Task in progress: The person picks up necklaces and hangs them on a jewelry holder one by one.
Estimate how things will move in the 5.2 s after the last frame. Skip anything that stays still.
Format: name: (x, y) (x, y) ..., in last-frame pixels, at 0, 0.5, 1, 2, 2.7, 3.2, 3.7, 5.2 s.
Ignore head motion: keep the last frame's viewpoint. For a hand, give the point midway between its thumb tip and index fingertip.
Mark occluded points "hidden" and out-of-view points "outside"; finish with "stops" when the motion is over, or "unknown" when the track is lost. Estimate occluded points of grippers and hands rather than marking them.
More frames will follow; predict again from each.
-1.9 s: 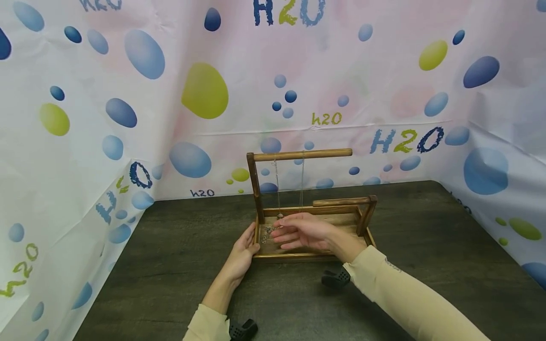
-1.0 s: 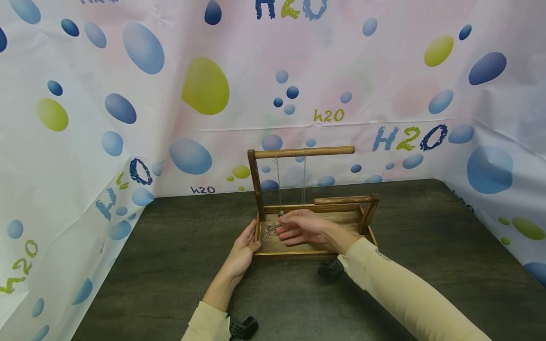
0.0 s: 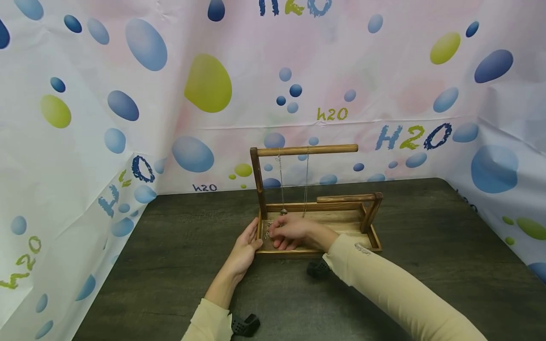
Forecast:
right hand: (268, 235) (270, 241) (270, 241) (272, 241) (271, 239) (265, 229) (264, 224) (263, 225)

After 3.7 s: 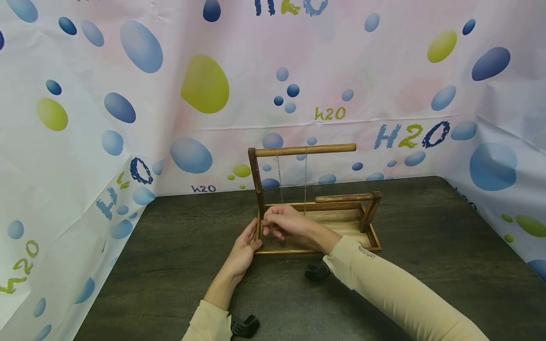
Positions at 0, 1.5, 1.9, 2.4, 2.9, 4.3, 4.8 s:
silver chunky link chain necklace: (269, 234) (273, 234) (273, 227) (272, 218) (274, 208) (279, 172) (283, 162)
right hand: (263, 225) (262, 225) (259, 211) (254, 194) (254, 177) (263, 134) (272, 121)

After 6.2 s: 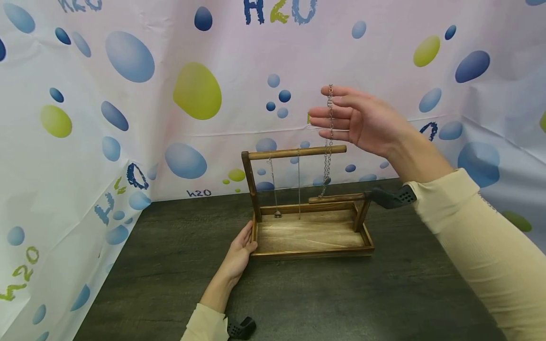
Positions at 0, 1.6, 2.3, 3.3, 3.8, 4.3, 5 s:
silver chunky link chain necklace: (328, 142) (353, 157) (336, 170) (328, 183) stops
right hand: (325, 93) (354, 120) (332, 133) (323, 152) (323, 163) (325, 168) unknown

